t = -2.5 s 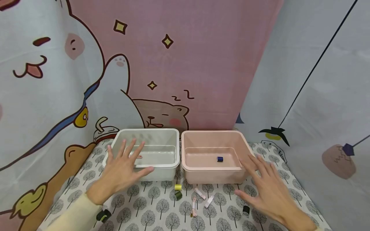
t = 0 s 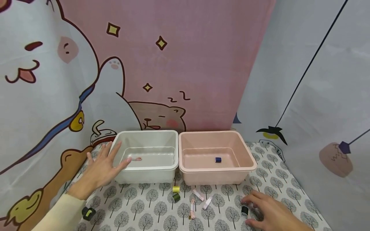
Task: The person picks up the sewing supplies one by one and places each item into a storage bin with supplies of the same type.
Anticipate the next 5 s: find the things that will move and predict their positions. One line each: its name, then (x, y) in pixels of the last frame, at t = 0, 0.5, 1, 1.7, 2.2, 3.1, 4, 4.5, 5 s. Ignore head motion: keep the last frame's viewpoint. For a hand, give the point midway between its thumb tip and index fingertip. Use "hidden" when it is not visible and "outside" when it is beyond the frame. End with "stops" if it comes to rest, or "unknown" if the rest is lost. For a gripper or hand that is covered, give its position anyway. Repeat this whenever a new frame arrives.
black thread spool: (245, 210) (244, 210) (243, 209) (239, 201) (234, 184) (214, 149) (199, 132) (194, 131) (192, 159)
right hand: (246, 214) (247, 215) (246, 214) (243, 204) (237, 185) (217, 151) (203, 134) (197, 132) (200, 134)

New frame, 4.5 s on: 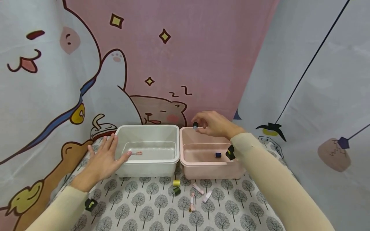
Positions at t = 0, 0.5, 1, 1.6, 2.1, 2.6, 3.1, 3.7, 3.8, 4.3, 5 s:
black thread spool: (195, 126) (192, 154) stops
right hand: (198, 127) (201, 129) (205, 134) (210, 147) (216, 165) (215, 186) (210, 197) (209, 201) stops

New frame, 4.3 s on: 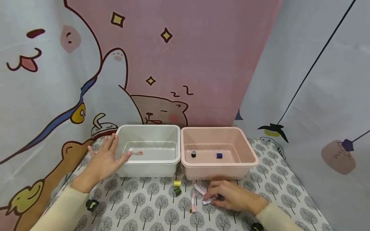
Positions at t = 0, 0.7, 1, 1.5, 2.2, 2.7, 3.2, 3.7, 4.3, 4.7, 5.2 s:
small pinkish-white clip: (208, 201) (209, 200) (208, 199) (207, 194) (200, 187) (190, 174) (183, 154) (173, 138) (162, 129) (162, 140) (163, 153)
right hand: (211, 203) (212, 202) (212, 201) (210, 196) (205, 192) (197, 177) (189, 156) (178, 139) (168, 130) (163, 126) (171, 134)

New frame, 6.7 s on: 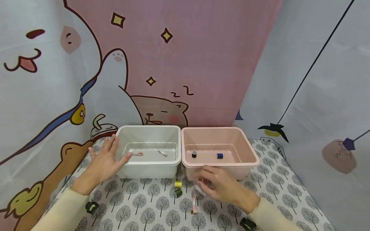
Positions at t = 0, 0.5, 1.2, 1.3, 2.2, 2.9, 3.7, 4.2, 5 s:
small pale pink clip: (199, 190) (199, 190) (200, 190) (200, 190) (203, 187) (200, 182) (191, 173) (185, 159) (178, 143)
right hand: (200, 182) (203, 190) (202, 190) (202, 190) (206, 188) (207, 184) (199, 176) (191, 162) (184, 145)

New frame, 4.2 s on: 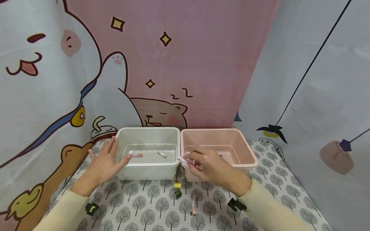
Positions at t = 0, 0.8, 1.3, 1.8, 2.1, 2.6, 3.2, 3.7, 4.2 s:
small pale pink clip: (184, 160) (177, 145) (173, 139) (169, 133) (165, 130) (155, 124) (154, 153) stops
right hand: (190, 163) (183, 147) (180, 141) (177, 134) (173, 131) (163, 125) (157, 124) (164, 129) (170, 138)

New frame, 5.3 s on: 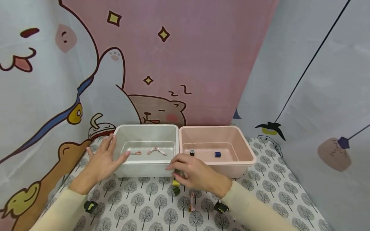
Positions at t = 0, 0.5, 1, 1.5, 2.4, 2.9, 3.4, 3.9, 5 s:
right hand: (174, 173) (173, 187) (175, 193) (177, 193) (179, 193) (179, 193) (179, 193) (179, 192) (180, 189)

